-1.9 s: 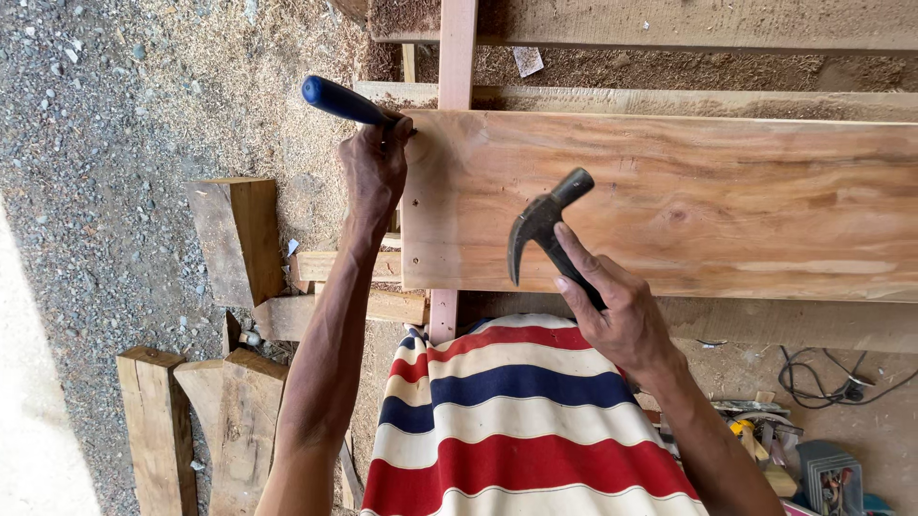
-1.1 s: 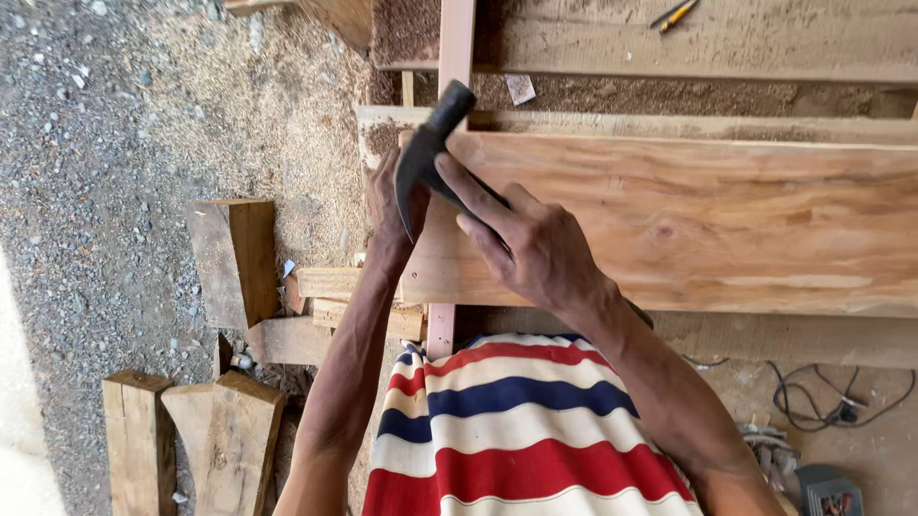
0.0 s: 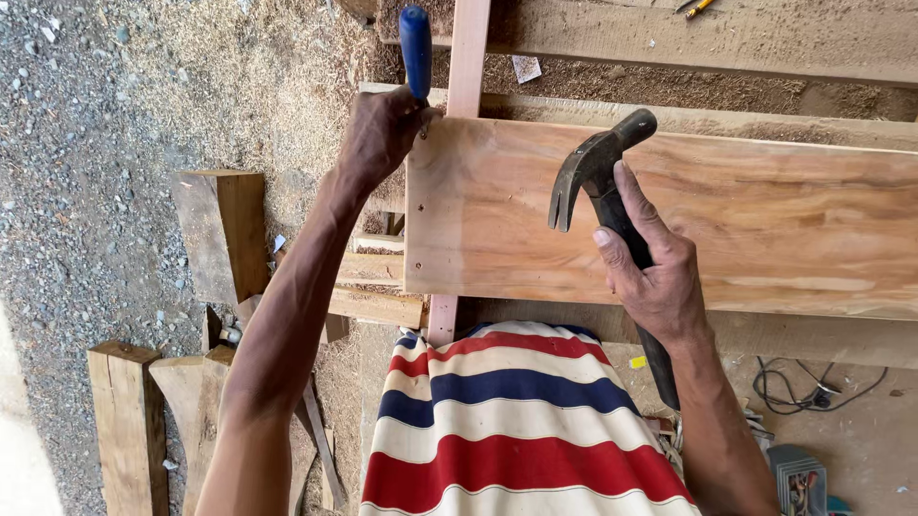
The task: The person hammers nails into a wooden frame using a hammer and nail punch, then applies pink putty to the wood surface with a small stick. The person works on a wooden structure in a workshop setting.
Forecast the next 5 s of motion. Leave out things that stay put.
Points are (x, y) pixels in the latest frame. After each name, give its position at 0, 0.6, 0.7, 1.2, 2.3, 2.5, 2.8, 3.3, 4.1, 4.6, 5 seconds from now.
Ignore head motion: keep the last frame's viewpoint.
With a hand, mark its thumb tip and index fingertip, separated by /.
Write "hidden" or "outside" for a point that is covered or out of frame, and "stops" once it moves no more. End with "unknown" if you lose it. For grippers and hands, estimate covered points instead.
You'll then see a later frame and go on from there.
claw hammer with black handle: (628, 244) (508, 158) (522, 157) (594, 188) (507, 108) (527, 137) (599, 164) (677, 361) (732, 458) (754, 409) (778, 242)
blue-handled nail punch: (417, 72) (423, 117) (426, 115) (392, 169) (396, 101) (388, 91) (480, 262) (540, 254) (623, 437) (711, 462) (758, 273)
left hand: (431, 110)/(425, 108) (433, 124)/(428, 118) (435, 122)/(431, 118) (414, 127)/(424, 130) (417, 125)/(416, 131) (415, 121)/(419, 122) (458, 230)/(473, 224) (506, 283)/(515, 282) (615, 472)/(615, 469) (671, 469)/(662, 461) (676, 271)/(674, 259)
right hand: (596, 236)/(622, 169) (482, 139)/(468, 59) (484, 144)/(462, 61) (552, 191)/(560, 92) (433, 104)/(401, 3) (450, 130)/(404, 39) (575, 177)/(583, 83) (647, 323)/(659, 303) (758, 412)/(748, 395) (798, 394)/(759, 366) (787, 384)/(779, 362)

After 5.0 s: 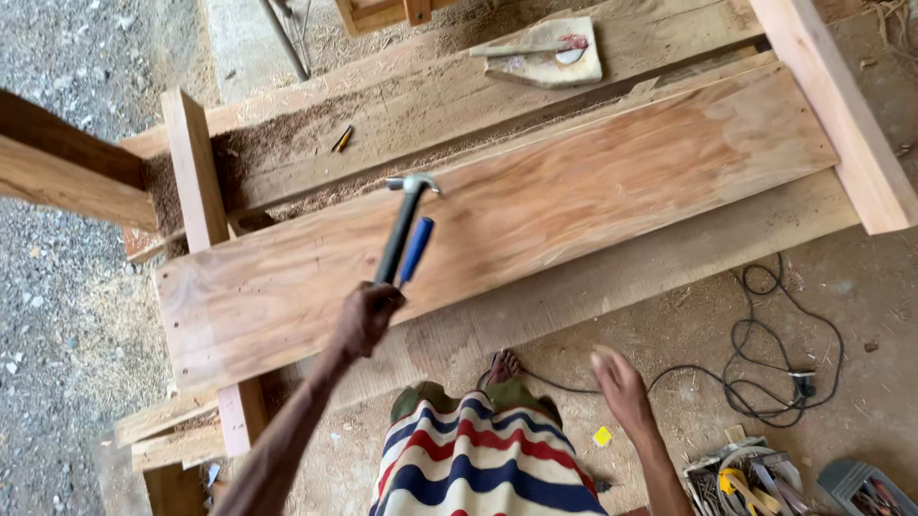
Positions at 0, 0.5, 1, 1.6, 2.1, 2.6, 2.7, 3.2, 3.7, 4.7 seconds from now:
claw hammer with black handle: (397, 241) (391, 119) (400, 119) (447, 136) stops
blue-handled nail punch: (409, 267) (402, 155) (399, 165) (594, 367) outside outside outside (856, 478) hidden hidden
cream plastic mixing palette with pink putty: (545, 54) (545, 54) (545, 54) (545, 54) (545, 54) (545, 54) (545, 54) (545, 54) (545, 54) (579, 169)
small wooden mixing stick: (524, 47) (524, 47) (524, 47) (524, 47) (524, 47) (524, 47) (524, 47) (524, 47) (524, 47) (570, 160)
left hand: (403, 300)/(401, 293) (381, 165)/(376, 167) (378, 181)/(377, 181) (529, 365)/(533, 375) (578, 239)/(577, 227) unknown
right hand: (597, 360)/(595, 348) (621, 447)/(628, 452) (579, 488)/(587, 493) (540, 419)/(570, 397) (731, 515)/(718, 510) (789, 500)/(773, 501) (798, 508)/(781, 509) (721, 450)/(711, 451) (803, 343)/(792, 340) (753, 297)/(747, 292)

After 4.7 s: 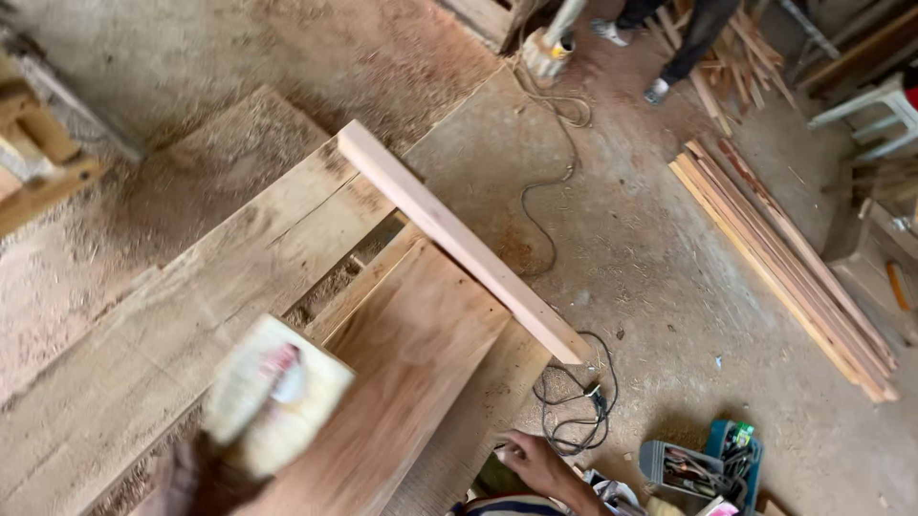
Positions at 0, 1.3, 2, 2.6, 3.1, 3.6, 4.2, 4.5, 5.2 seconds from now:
cream plastic mixing palette with pink putty: (273, 398) (341, 417) stops
small wooden mixing stick: (251, 404) (409, 385) (417, 384) (418, 401) (405, 377) (420, 371) (405, 406) (400, 404) (417, 415)
left hand: (252, 468)/(220, 430) (341, 476)/(289, 425) (364, 454)/(292, 421) (363, 447)/(294, 418) (365, 448)/(295, 419) (363, 453)/(294, 423) stops
right hand: (503, 457)/(498, 442) (428, 381)/(408, 368) (427, 391)/(424, 392) (435, 397)/(422, 397) (429, 383)/(410, 380) (425, 389)/(405, 386) (422, 397)/(406, 396) (414, 395)/(396, 394) (434, 405)/(421, 405)

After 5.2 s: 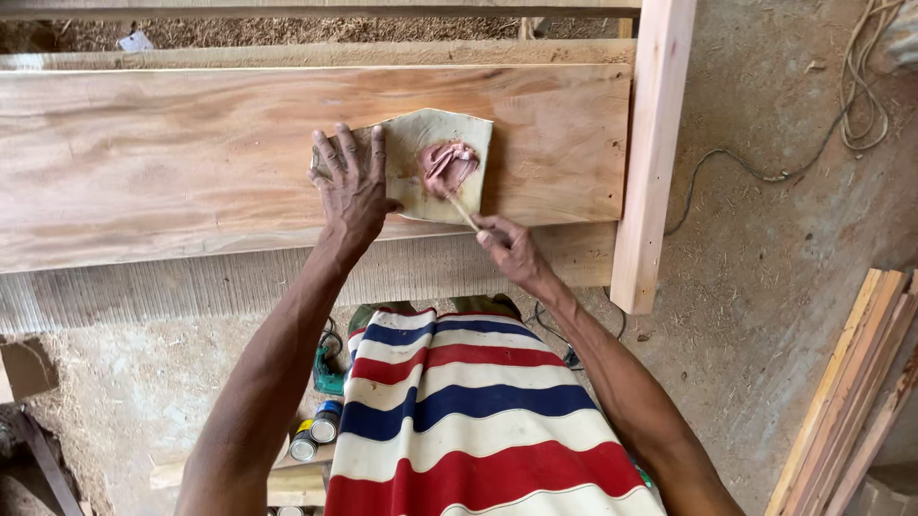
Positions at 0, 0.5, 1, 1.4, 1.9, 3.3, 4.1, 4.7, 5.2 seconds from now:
small wooden mixing stick: (473, 224) (495, 211) (510, 187) (475, 222) (501, 195) (479, 214) (489, 198) (501, 188) (491, 211)
right hand: (492, 231)/(482, 221) (496, 220)/(482, 209) (513, 193)/(496, 181) (492, 223)/(483, 214) (493, 212)/(479, 203) (481, 221)/(475, 206) (496, 207)/(489, 194) (496, 191)/(488, 181) (500, 223)/(489, 215)

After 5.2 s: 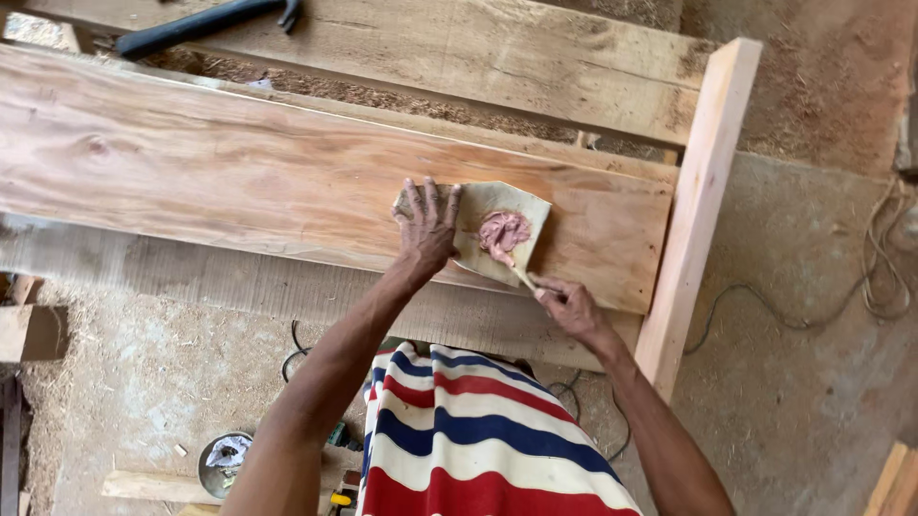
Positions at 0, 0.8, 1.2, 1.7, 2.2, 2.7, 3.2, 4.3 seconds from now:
cream plastic mixing palette with pink putty: (488, 229) (487, 231) (489, 233) (488, 230) (489, 223) (488, 241) (492, 243) (501, 249)
small wooden mixing stick: (532, 285) (521, 273) (531, 279) (545, 262) (551, 247) (543, 286) (566, 289) (536, 300)
left hand: (462, 258)/(458, 185) (461, 262)/(458, 190) (460, 263)/(458, 191) (462, 265)/(459, 193) (460, 256)/(456, 182) (454, 272)/(456, 193) (461, 275)/(461, 195) (464, 270)/(472, 201)
right hand: (539, 297)/(529, 288) (528, 286)/(522, 269) (533, 282)/(526, 268) (558, 280)/(555, 263) (561, 265)/(556, 255) (545, 289)/(539, 279) (557, 286)/(553, 264) (536, 296)/(531, 277)

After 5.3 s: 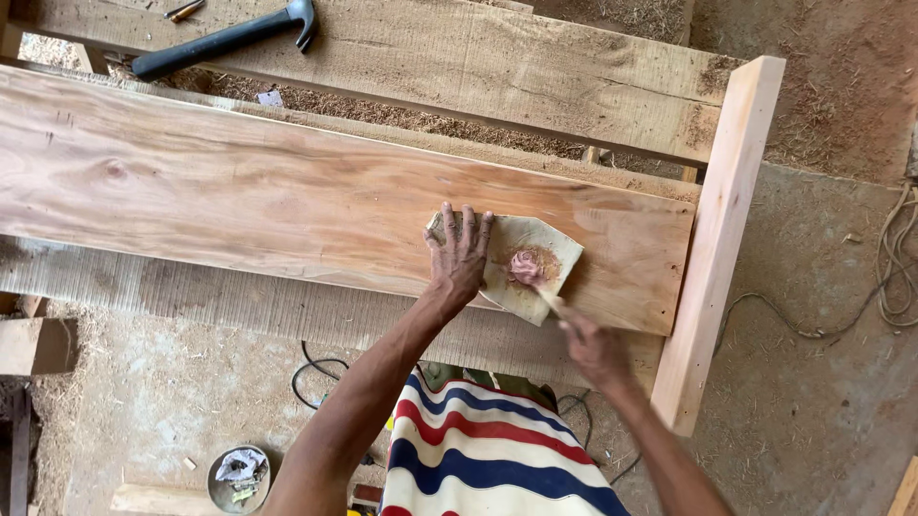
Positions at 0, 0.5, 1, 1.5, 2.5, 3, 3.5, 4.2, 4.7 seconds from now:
right hand: (560, 317)/(553, 299) (561, 311)/(552, 287) (574, 319)/(552, 298) (555, 318)/(548, 307) (563, 303)/(558, 286) (570, 299)/(560, 277) (567, 315)/(568, 303) (568, 322)/(565, 304) (575, 316)/(562, 298)

